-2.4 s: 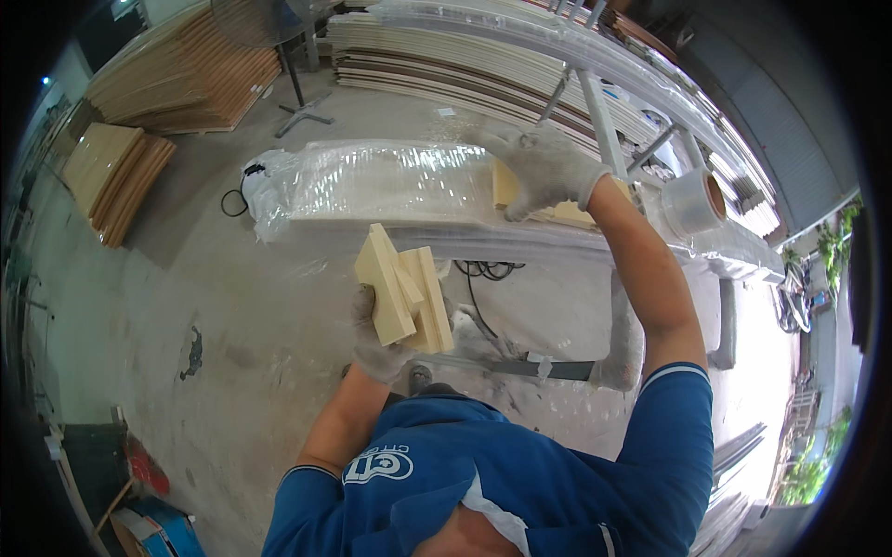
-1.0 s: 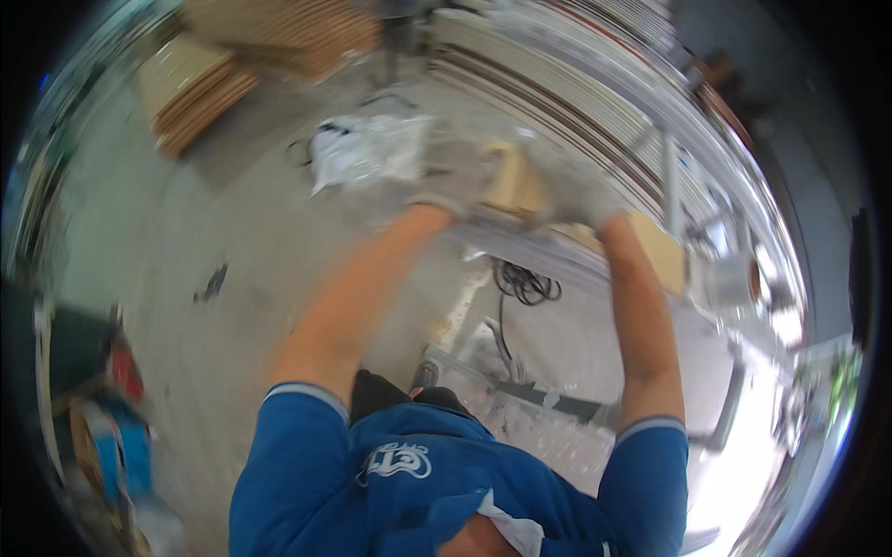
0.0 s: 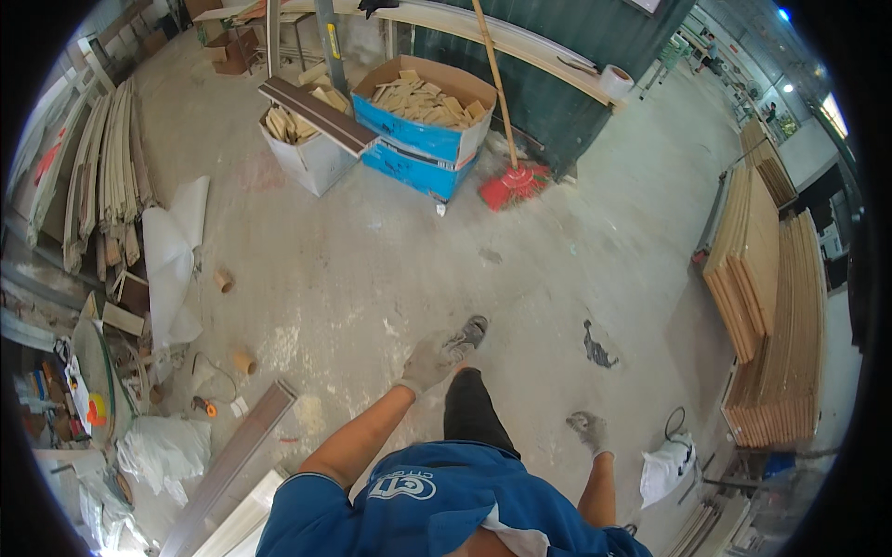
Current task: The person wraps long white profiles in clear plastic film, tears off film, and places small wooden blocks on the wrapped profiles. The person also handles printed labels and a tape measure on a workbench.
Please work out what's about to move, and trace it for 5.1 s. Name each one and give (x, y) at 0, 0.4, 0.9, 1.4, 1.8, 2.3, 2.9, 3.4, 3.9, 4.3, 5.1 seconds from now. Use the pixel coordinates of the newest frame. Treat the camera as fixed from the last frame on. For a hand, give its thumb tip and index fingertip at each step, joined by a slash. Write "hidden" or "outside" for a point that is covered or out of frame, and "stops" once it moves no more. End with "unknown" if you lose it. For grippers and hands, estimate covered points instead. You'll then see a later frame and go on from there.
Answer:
thick stack of wooden blocks: hidden hidden hidden (389, 103) (397, 74) (389, 61) (371, 68) (366, 69) (382, 71) (390, 66) (382, 53)
left hand: (466, 349)/(456, 334) (436, 137)/(429, 139) (383, 87)/(385, 96) (379, 103)/(385, 107) (395, 73)/(398, 80) (379, 63)/(392, 71) (361, 65)/(376, 72) (358, 69)/(370, 69) (370, 68)/(380, 74) (377, 64)/(389, 69) (374, 62)/(384, 67)
right hand: (565, 422)/(571, 418) (491, 143)/(494, 143) (396, 87)/(410, 94) (387, 96)/(401, 102) (394, 67)/(401, 75) (391, 51)/(395, 58) (392, 75)/(402, 84) (394, 57)/(404, 61) (392, 54)/(396, 49) (399, 43)/(407, 42) (382, 41)/(390, 43)

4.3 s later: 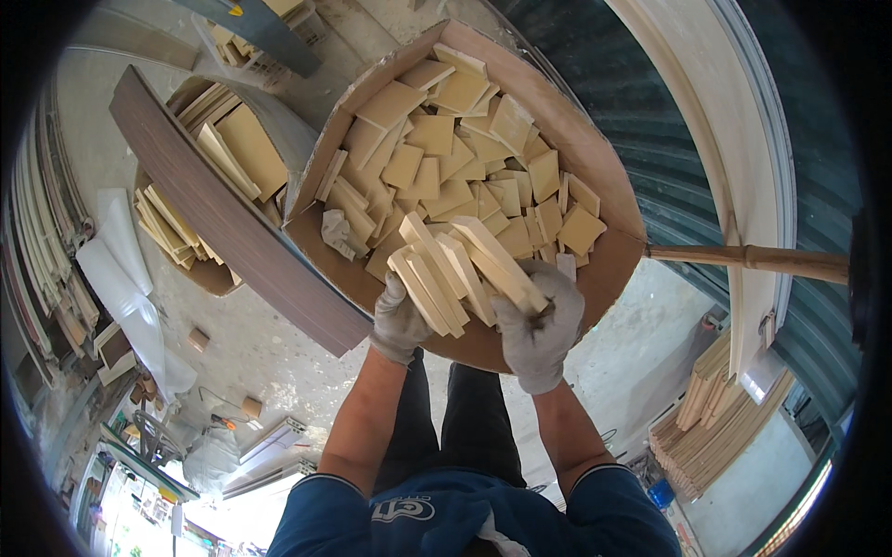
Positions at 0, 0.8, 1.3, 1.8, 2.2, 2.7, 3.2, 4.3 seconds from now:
thick stack of wooden blocks: (428, 278) (405, 306) (319, 314) (314, 309) (308, 315) (510, 411) (574, 551) (585, 548)
few flat square wooden blocks: hidden hidden (384, 105) (369, 136) (361, 129) (608, 490) (608, 553) outside
left hand: (385, 277)/(425, 244) (371, 308)/(407, 266) (299, 287)/(333, 261) (296, 285)/(317, 258) (299, 291)/(319, 263) (484, 412)/(522, 370) (594, 547)/(587, 535) (595, 546)/(583, 548)
right hand: (486, 307)/(526, 272) (409, 358)/(448, 327) (390, 100)/(414, 108) (367, 150)/(393, 145) (349, 137)/(370, 123) (598, 501)/(644, 478) (609, 556)/(620, 539) outside

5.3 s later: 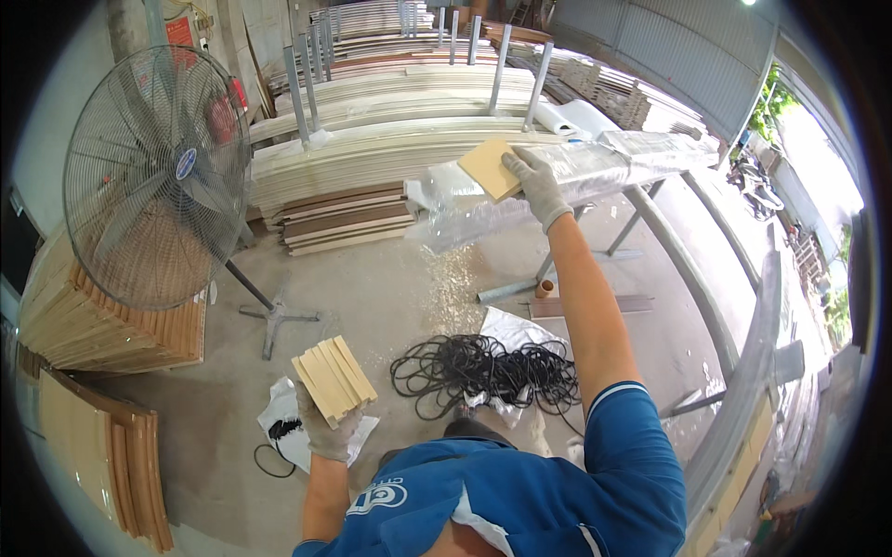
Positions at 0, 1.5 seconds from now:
thick stack of wooden blocks: (334, 379) (438, 206)
few flat square wooden blocks: (492, 167) (490, 131)
left hand: (292, 380)/(325, 356) (411, 191)/(443, 189)
right hand: (504, 154)/(505, 150) (477, 228)/(459, 147)

